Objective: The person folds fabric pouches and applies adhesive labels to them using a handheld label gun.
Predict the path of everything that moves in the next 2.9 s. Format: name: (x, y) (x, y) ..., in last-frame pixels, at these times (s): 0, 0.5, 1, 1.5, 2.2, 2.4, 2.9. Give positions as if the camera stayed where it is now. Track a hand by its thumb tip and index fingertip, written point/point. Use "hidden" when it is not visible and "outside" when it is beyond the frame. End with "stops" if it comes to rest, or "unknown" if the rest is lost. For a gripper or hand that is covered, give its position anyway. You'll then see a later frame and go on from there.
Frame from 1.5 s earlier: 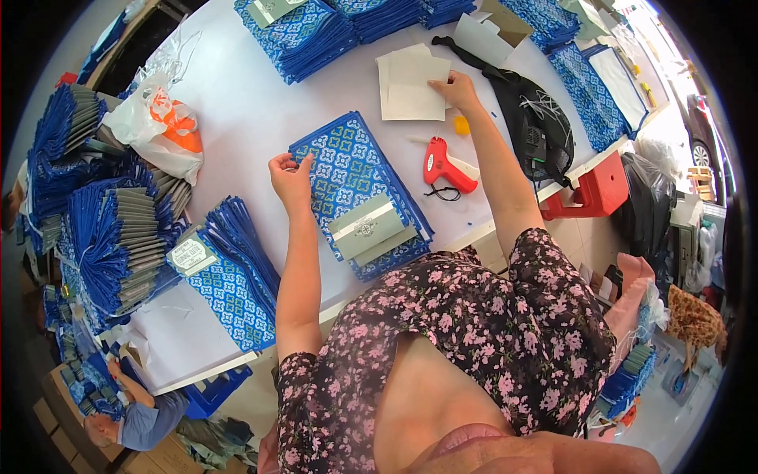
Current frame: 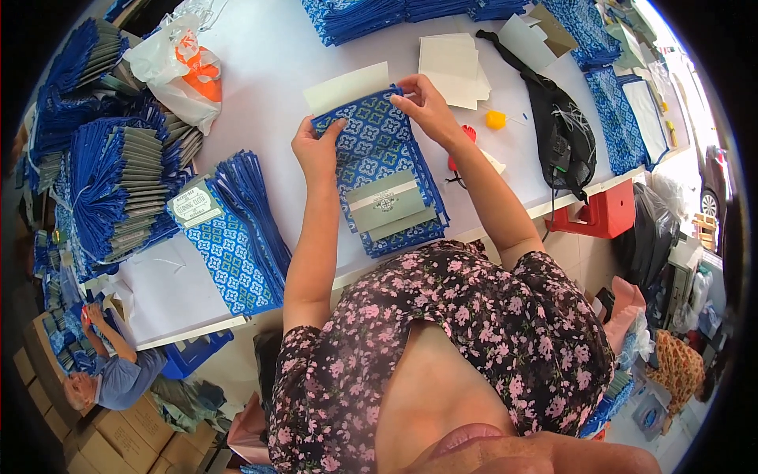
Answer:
folding cardboard header label, cream inside: (347, 89) (349, 80) (343, 80) (343, 81) (355, 124) stops
left hand: (344, 122)/(335, 114) (334, 113)/(326, 101) (335, 118)/(322, 99) (332, 118)/(323, 99) (324, 126)/(324, 120) (310, 121)/(310, 107) (327, 107)/(323, 92)

